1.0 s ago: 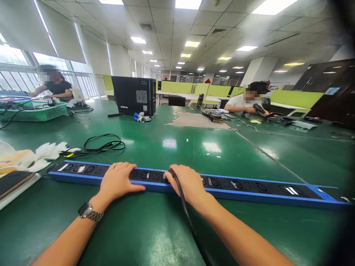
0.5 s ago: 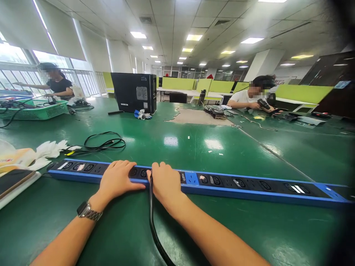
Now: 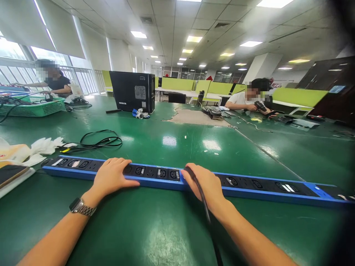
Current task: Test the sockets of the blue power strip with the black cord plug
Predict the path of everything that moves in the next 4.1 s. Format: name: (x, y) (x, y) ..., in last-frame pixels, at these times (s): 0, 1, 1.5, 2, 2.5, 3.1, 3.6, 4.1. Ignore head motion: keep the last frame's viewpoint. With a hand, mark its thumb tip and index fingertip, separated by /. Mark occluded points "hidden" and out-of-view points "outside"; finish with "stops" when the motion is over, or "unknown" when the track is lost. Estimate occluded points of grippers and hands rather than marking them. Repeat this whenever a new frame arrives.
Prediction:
black power cord with plug: (188, 171) (232, 180) (213, 162) (153, 170) (152, 179) (191, 177) (241, 172) (229, 181)
right hand: (186, 172)/(189, 174) (229, 181)/(227, 173) (202, 171)/(201, 164) (150, 165)/(156, 165) (147, 176)/(151, 170) (189, 179)/(189, 173) (237, 173)/(235, 164) (231, 178)/(230, 170)

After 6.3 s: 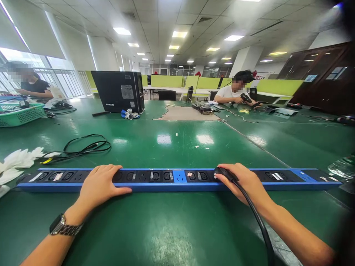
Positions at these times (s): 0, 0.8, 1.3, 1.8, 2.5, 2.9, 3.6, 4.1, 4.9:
black power cord with plug: (223, 173) (225, 165) (146, 170) (144, 177) (182, 173) (184, 177) (226, 175) (229, 159) (144, 179)
right hand: (218, 174)/(217, 167) (226, 164)/(222, 160) (139, 171)/(140, 170) (140, 173)/(137, 173) (181, 174)/(177, 169) (177, 179)/(177, 172) (220, 175)/(219, 169) (211, 163)/(213, 155) (142, 175)/(147, 173)

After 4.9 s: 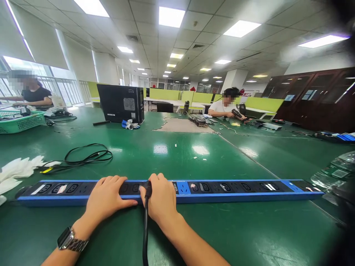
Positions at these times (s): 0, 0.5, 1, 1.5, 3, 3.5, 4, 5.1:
black power cord with plug: (148, 188) (143, 188) (155, 183) (187, 184) (184, 184) (187, 187) (186, 188) (223, 184)
right hand: (146, 185)/(150, 183) (144, 186)/(147, 183) (148, 180)/(154, 176) (180, 182)/(185, 181) (176, 184)/(179, 181) (177, 184)/(183, 183) (180, 189)/(184, 184) (218, 179)/(215, 179)

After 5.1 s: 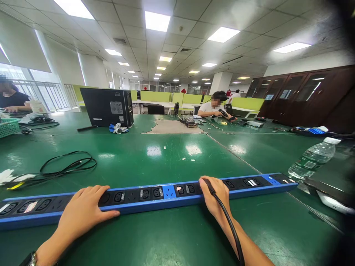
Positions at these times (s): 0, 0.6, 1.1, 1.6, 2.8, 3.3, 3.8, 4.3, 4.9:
black power cord with plug: (207, 185) (205, 189) (204, 187) (206, 188) (172, 188) (168, 194) (170, 194) (172, 194) (127, 194)
left hand: (118, 209)/(110, 189) (118, 209)/(110, 189) (117, 209)/(111, 189) (118, 210)/(109, 189) (118, 210)/(111, 189) (117, 210)/(111, 189) (141, 214)/(141, 184) (170, 191)/(174, 182) (132, 197)/(135, 186)
right hand: (202, 181)/(200, 180) (199, 186)/(198, 183) (195, 184)/(198, 183) (199, 174)/(192, 177) (162, 181)/(165, 187) (160, 195)/(157, 185) (163, 209)/(162, 178) (173, 202)/(173, 183) (171, 203)/(173, 183)

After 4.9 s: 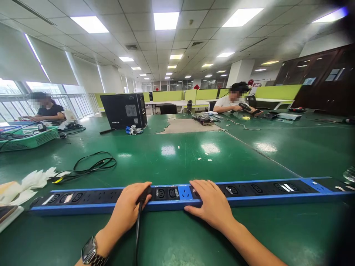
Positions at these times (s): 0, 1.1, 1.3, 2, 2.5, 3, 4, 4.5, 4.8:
black power cord with plug: (144, 194) (74, 196) (79, 197) (79, 192) (143, 193) (147, 195) (185, 191) (184, 190) (187, 193)
left hand: (148, 196)/(150, 186) (82, 195)/(84, 187) (84, 198)/(87, 187) (82, 192)/(84, 184) (151, 193)/(151, 186) (149, 196)/(148, 185) (188, 194)/(189, 187) (186, 195)/(187, 186) (183, 198)/(188, 187)

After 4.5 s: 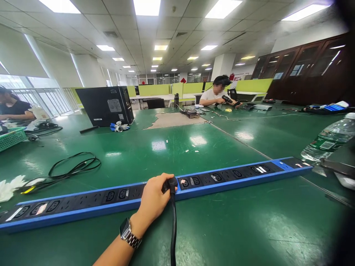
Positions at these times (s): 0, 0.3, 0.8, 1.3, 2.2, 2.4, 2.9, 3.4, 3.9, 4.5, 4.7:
black power cord with plug: (171, 183) (175, 185) (175, 186) (219, 175) (223, 168) (188, 179) (176, 180) (173, 185) (181, 183) (212, 177) (213, 177)
left hand: (174, 188)/(174, 179) (171, 191)/(176, 179) (171, 197)/(167, 178) (173, 199)/(167, 179) (166, 202)/(158, 180) stops

